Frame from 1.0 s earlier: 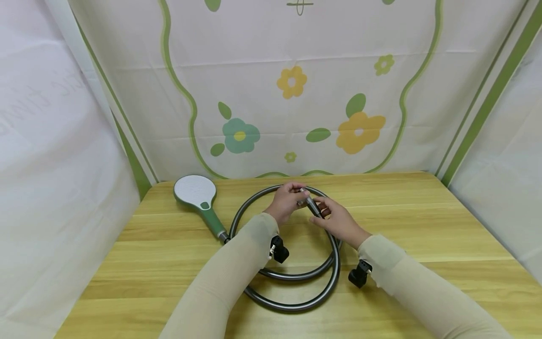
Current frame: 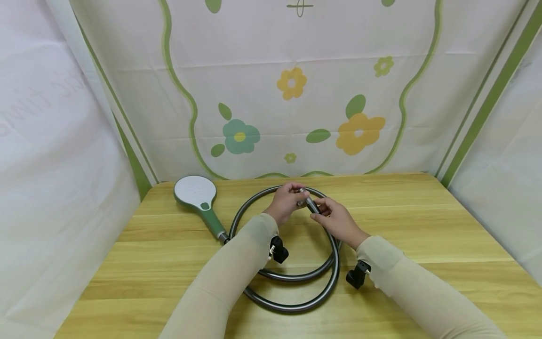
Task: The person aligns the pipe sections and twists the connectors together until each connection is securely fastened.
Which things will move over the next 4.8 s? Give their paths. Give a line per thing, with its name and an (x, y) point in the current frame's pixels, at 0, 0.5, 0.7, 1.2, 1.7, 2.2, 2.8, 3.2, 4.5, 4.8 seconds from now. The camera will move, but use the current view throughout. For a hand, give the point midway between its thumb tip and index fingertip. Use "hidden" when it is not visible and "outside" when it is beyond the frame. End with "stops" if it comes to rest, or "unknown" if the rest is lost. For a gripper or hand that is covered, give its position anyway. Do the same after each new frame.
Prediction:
left hand: (309, 189) (309, 190) (309, 190) (308, 190) (307, 191) (309, 192) (310, 196) (312, 198) stops

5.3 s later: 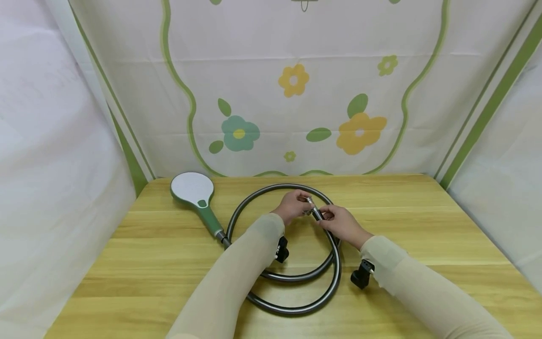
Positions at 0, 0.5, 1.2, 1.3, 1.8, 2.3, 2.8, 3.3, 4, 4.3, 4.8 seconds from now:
small silver angle valve connector: (309, 205) (310, 206) (313, 208) (314, 207) (317, 209) stops
left hand: (314, 202) (315, 204) (318, 206) (319, 206) (321, 208) (323, 210) (324, 211) (324, 211) (322, 210) (314, 207) (295, 203)
right hand: (319, 218) (319, 219) (322, 221) (323, 221) (324, 222) (326, 223) (327, 223) (327, 223) (327, 221) (329, 219) (336, 208)

